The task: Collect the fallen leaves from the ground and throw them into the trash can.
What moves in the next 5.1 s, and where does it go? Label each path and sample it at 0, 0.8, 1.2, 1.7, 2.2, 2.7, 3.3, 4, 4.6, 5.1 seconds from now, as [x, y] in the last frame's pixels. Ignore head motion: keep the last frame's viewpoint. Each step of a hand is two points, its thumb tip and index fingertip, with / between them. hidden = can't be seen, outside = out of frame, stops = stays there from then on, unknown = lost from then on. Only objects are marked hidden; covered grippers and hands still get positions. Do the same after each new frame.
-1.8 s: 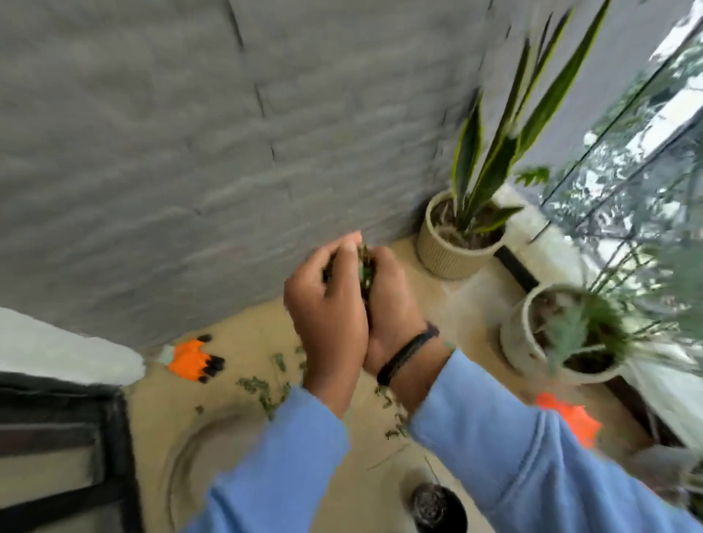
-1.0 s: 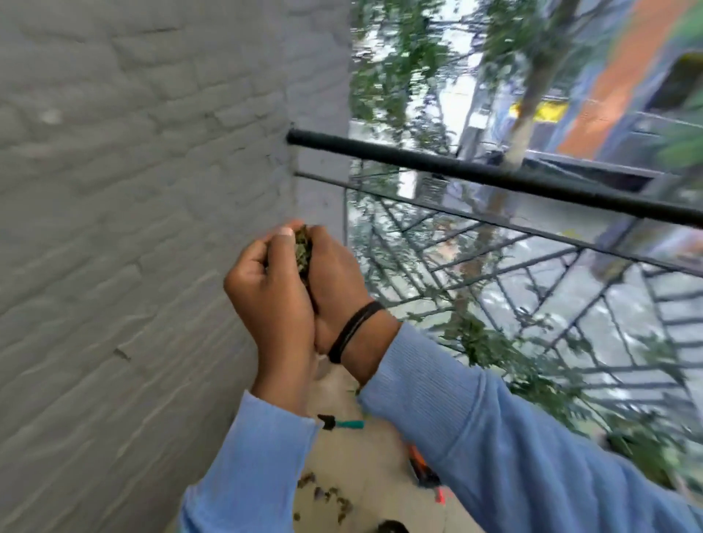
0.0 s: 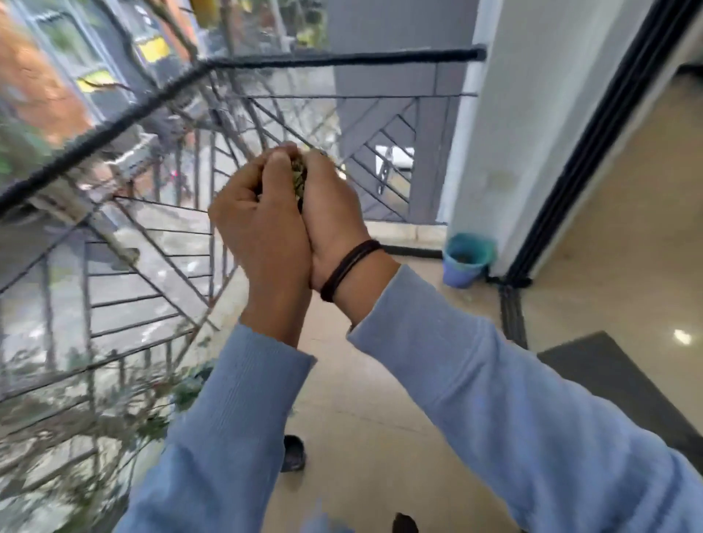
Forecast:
handful of dry green leaves: [297, 179] [464, 134] [475, 188] [472, 245] [468, 244] hidden hidden hidden hidden hidden
left hand: [279, 164]/[298, 155] [457, 128]/[465, 127] [469, 182]/[471, 183] [464, 236]/[466, 240] [457, 222]/[461, 243] [440, 170]/[443, 167] unknown
right hand: [293, 156]/[270, 173] [463, 134]/[456, 130] [473, 189]/[470, 186] [477, 242]/[473, 245] [479, 235]/[474, 249] [450, 171]/[447, 170] unknown

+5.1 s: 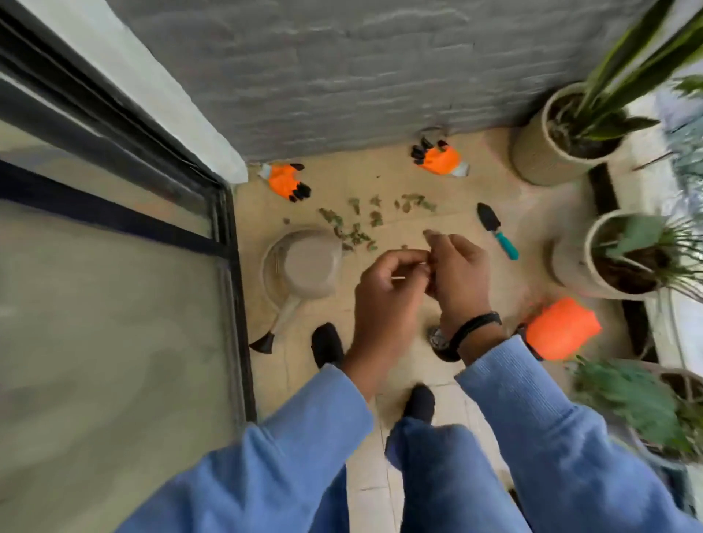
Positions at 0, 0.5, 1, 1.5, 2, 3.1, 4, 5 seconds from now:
bunch of wilted leaves and stems: [415, 204] [415, 204] [415, 204] [415, 204] [415, 204] [415, 204] [415, 204] [447, 217]
small pile of green leaves: [351, 231] [351, 231] [351, 231] [353, 217] [361, 209] [383, 191] [386, 198] [386, 198]

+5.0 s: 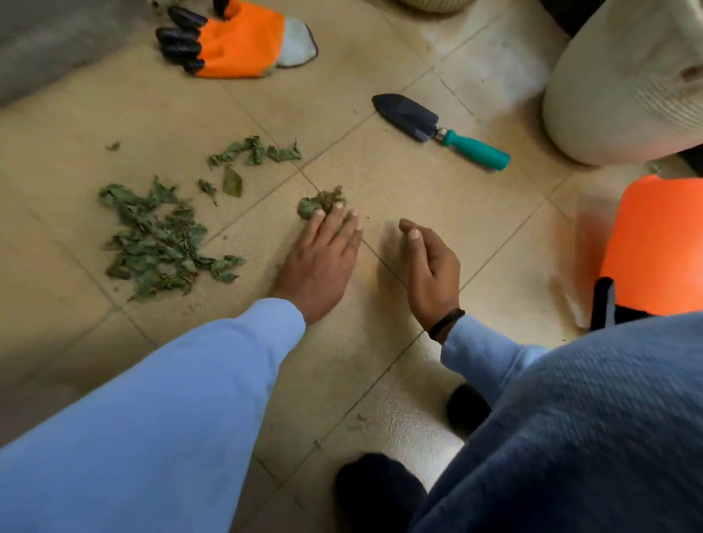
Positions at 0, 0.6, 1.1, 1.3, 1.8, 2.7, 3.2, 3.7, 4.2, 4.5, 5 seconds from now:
bunch of wilted leaves and stems: [322, 203] [322, 211] [337, 240] [342, 231] [344, 223] [358, 196] [360, 193] [347, 223] [346, 222] [341, 227] [339, 225]
left hand: [351, 254]/[354, 221] [355, 227]/[348, 201] [354, 178]/[351, 198] [337, 189]/[331, 195] [287, 170]/[273, 129] [332, 199]/[340, 195] [326, 260]/[292, 201] [253, 202]/[250, 168] [311, 223]/[309, 185] [292, 199]/[279, 201] [316, 170]/[310, 188]
right hand: [416, 233]/[401, 228] [403, 225]/[376, 234] [330, 207]/[327, 201] [335, 197]/[308, 199] [329, 196]/[339, 206] [325, 187]/[301, 194] [338, 156]/[341, 175] [327, 192]/[328, 213] [330, 194]/[323, 214] [319, 198]/[320, 218] [288, 185]/[291, 200]

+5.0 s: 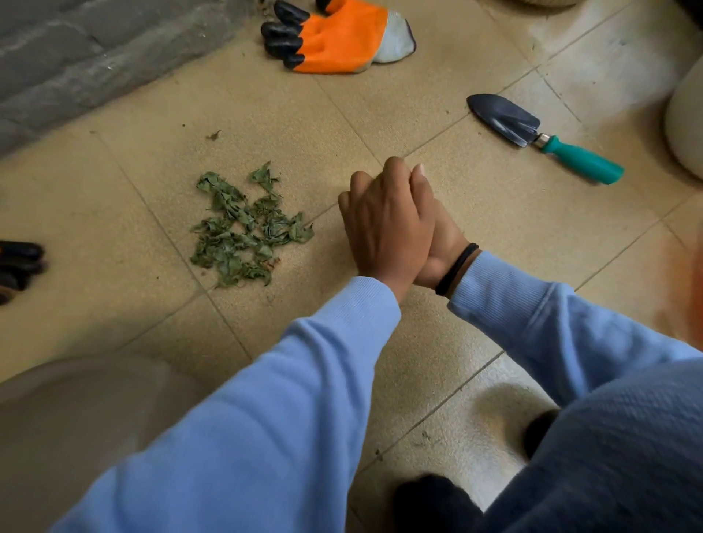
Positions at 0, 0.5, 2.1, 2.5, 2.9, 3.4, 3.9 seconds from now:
bunch of wilted leaves and stems: [412, 229] [411, 226] hidden [396, 208] [387, 216] outside hidden
left hand: [416, 172]/[406, 190] [374, 168]/[358, 167] [409, 171]/[400, 183] [353, 225]/[343, 195] [314, 263]/[325, 252] unknown
right hand: [382, 185]/[386, 201] [390, 186]/[400, 202] unknown

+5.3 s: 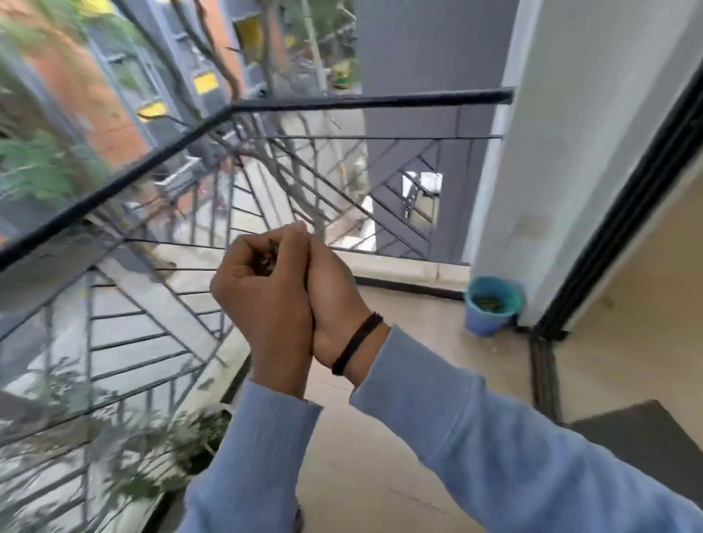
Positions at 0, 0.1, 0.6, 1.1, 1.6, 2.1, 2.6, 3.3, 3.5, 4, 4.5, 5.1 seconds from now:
bunch of wilted leaves and stems: [267, 262] [317, 233] [466, 164] [504, 236] [494, 293] [502, 280] hidden hidden hidden hidden hidden hidden
left hand: [291, 232]/[294, 252] [337, 207]/[338, 225] [472, 151]/[469, 157] [502, 233]/[503, 234] [486, 279]/[486, 291] [495, 272]/[498, 277] [574, 182]/[581, 181] outside unknown
right hand: [286, 241]/[262, 251] [333, 218]/[314, 226] [471, 164]/[457, 163] [500, 234]/[495, 238] [505, 292]/[495, 294] [516, 276]/[504, 279] [591, 181]/[582, 179] unknown

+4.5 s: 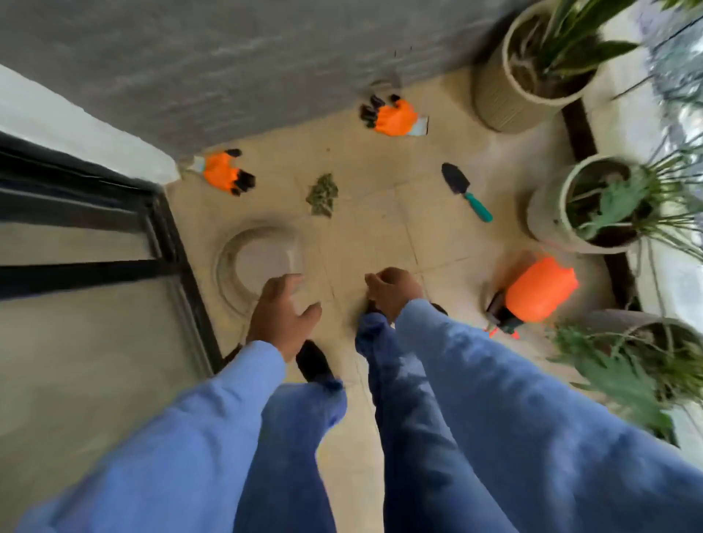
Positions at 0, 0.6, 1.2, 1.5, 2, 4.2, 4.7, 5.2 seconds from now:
small pile of green leaves: [322, 194] [322, 194] [329, 176] [339, 174] [344, 159] [358, 144] [362, 145] [368, 148]
left hand: [316, 306]/[303, 279] [352, 213]/[317, 198] [323, 166]/[308, 157] [345, 175]/[329, 157] [348, 159]/[342, 159] [361, 141]/[356, 145] [325, 133]/[321, 123] [333, 167]/[316, 144]
right hand: [367, 275]/[368, 289] [349, 190]/[355, 179] [326, 161]/[320, 153] [347, 135]/[335, 145] [380, 155]/[366, 156] unknown

